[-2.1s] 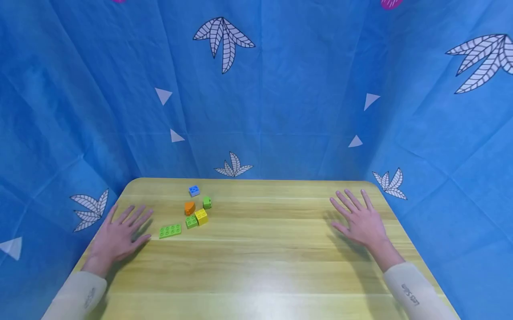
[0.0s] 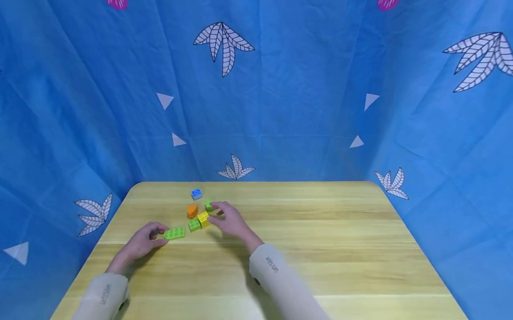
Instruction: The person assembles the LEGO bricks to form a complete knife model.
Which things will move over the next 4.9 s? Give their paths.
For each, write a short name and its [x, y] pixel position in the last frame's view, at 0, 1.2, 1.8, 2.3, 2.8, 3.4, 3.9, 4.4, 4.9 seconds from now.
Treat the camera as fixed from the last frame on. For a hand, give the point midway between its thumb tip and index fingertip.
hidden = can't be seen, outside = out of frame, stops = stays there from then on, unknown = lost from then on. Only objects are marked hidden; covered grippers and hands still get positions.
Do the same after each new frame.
yellow square brick: [204, 220] [204, 220] [208, 219] [220, 220] [246, 226] [272, 241] [274, 252] [275, 259] [274, 262]
right hand: [212, 209] [207, 215] [211, 214] [223, 217] [249, 224] [274, 238] [277, 250] [277, 257] [276, 260]

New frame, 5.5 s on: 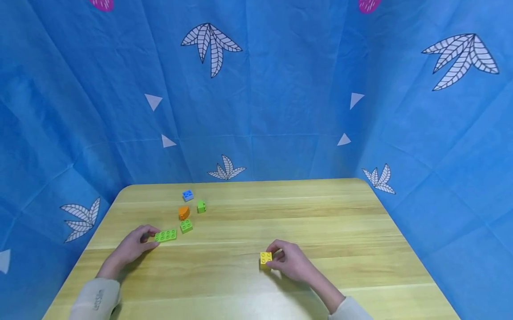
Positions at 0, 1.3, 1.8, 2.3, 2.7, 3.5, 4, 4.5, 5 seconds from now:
long green plate: [166, 236] [166, 235] [165, 235] [177, 234] [207, 235] [256, 245] [264, 249] [266, 254] [266, 256]
left hand: [163, 235] [163, 236] [162, 236] [174, 235] [204, 235] [251, 245] [259, 250] [260, 254] [261, 256]
right hand: [268, 259] [269, 256] [271, 251] [273, 246] [273, 244] [268, 245] [271, 249] [272, 252] [272, 255]

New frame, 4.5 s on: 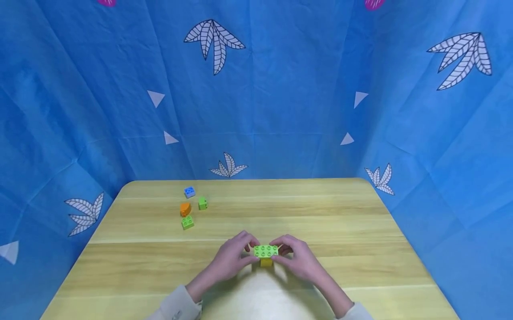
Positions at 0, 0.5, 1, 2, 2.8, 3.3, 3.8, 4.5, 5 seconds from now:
left hand: [261, 252] [261, 253] [262, 255] [262, 255] [261, 256] [261, 257] [261, 258] [261, 258] [244, 234]

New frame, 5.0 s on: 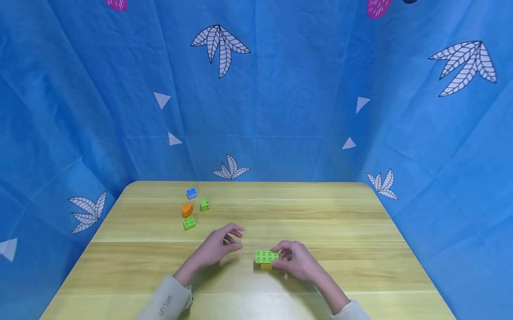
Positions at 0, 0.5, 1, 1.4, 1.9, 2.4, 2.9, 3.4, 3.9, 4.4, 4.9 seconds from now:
green square brick: [189, 223] [189, 223] [189, 222] [192, 224] [193, 226] [202, 226] [222, 231] [240, 237] [256, 246] [263, 251] [263, 252]
left hand: [245, 236] [205, 215] [195, 219] [195, 223] [197, 224] [206, 225] [226, 229] [244, 236] [260, 245] [268, 252] [268, 253]

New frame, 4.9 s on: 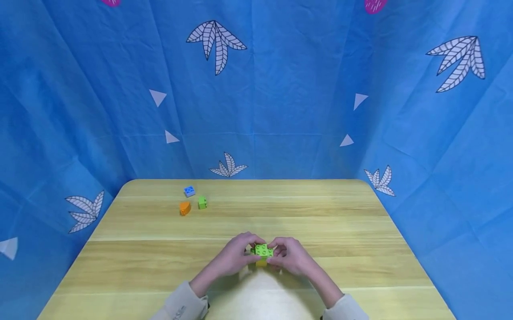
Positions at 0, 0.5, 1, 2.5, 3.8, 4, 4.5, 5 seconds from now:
left hand: [266, 250] [266, 250] [266, 250] [264, 250] [264, 250] [262, 247] [213, 203] [207, 198]

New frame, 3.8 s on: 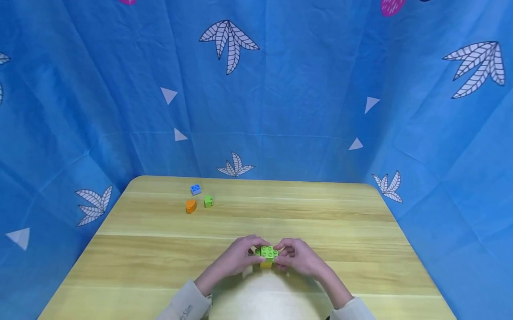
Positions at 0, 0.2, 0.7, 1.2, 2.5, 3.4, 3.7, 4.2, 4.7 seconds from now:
green square brick with dark mark: [208, 202] [208, 202] [208, 202] [208, 201] [229, 205] [254, 235] [261, 239] [266, 245] [266, 248]
left hand: [270, 252] [268, 249] [220, 202] [213, 197] [233, 203] [255, 233] [262, 238] [268, 244] [269, 249]

